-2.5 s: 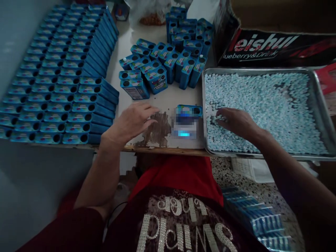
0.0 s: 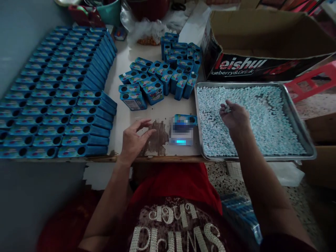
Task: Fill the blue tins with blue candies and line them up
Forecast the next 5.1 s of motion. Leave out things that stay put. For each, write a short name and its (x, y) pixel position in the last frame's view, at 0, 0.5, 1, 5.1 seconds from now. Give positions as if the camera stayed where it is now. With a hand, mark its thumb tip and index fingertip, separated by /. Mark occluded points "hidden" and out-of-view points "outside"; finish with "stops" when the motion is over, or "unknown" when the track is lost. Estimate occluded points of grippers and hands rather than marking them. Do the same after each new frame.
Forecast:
left hand: (157, 127)/(152, 119) (186, 118)/(187, 117) (162, 107)/(158, 110) (160, 134)/(159, 123)
right hand: (224, 97)/(228, 100) (219, 96)/(222, 98) (218, 100)/(220, 102) (209, 120)/(208, 118)

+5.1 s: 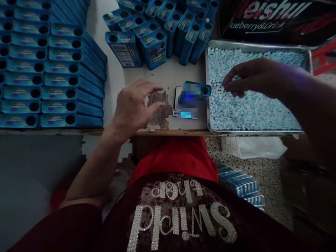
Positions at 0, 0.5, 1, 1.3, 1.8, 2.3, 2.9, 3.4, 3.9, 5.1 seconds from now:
blue candy tin: (195, 92) (195, 91) (238, 65) (230, 64) (189, 93) (194, 91) (194, 91) (194, 91) (223, 70) (189, 91)
handful of light blue candies: hidden hidden (226, 84) (221, 87) (230, 85) (230, 93) (234, 79) (226, 81) hidden (228, 92)
left hand: (166, 104)/(165, 89) (189, 101)/(188, 91) (227, 62)/(238, 63) (217, 67)/(219, 55) (189, 99)/(179, 90) (161, 96)/(152, 79) (149, 90)/(138, 78) (173, 99)/(162, 75) (226, 82)/(232, 87) (191, 98)/(183, 85)
right hand: (222, 90)/(221, 87) (224, 87)/(227, 83) (240, 65)/(232, 70) (224, 76)/(226, 74) (227, 69)/(229, 74) (225, 89)/(222, 81) (223, 68)/(226, 70) (217, 69)/(218, 72) (235, 72)/(227, 78) (227, 90)/(229, 81)

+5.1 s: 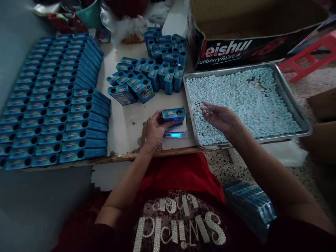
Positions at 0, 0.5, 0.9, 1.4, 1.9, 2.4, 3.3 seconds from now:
blue candy tin: (173, 116) (175, 117) (175, 117) (175, 117) (176, 116) (191, 109) (175, 115)
handful of light blue candies: (208, 111) (216, 110) (213, 104) (218, 105) hidden hidden hidden
left hand: (176, 122)/(169, 112) (155, 119)/(147, 108) (149, 114)/(142, 107) (169, 123)/(155, 102) (175, 121)/(171, 110) (184, 107)/(194, 102) (155, 121)/(145, 110)
right hand: (206, 109)/(206, 102) (215, 106)/(210, 102) (209, 97)/(205, 99) (212, 99)/(209, 99) unknown

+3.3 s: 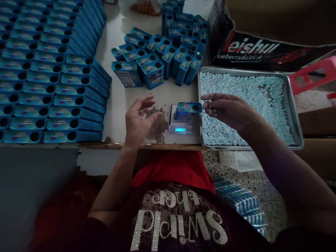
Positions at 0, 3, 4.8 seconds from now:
left hand: (163, 112)/(154, 97) (176, 119)/(170, 90) (215, 91)/(225, 82)

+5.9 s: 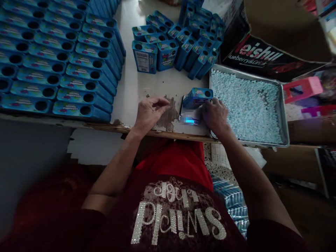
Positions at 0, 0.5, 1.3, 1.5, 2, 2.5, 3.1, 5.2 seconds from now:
blue candy tin: (145, 57) (145, 57) (145, 57) (145, 57) (145, 57) (145, 57) (145, 57) (192, 91)
left hand: (172, 104)/(169, 104) (187, 105)/(184, 85) (184, 107)/(184, 93) (178, 106)/(176, 93) (172, 108)/(171, 95) (173, 103)/(174, 90) (182, 102)/(184, 88) unknown
right hand: (207, 107)/(205, 106) (216, 119)/(214, 113) (222, 105)/(223, 103) (217, 100)/(217, 99) (206, 97)/(210, 97) (229, 81)/(227, 83) (225, 96)/(226, 94) (197, 95)/(202, 94)

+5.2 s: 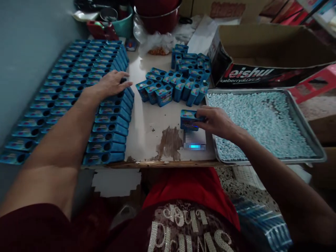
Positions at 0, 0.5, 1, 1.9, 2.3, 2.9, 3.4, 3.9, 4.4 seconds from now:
blue candy tin: (191, 120) (198, 127) (198, 127) (202, 128) stops
handful of light blue candies: hidden hidden hidden (235, 122) (215, 120) (218, 122) (222, 124) (222, 121) (222, 119)
right hand: (195, 124)/(199, 123) (225, 128)/(226, 124) (225, 137)/(222, 134) (222, 125)/(225, 122) (206, 125)/(205, 124) (224, 113)/(224, 110) (212, 122)/(220, 123) (207, 114)/(211, 120) (218, 122)/(217, 117)

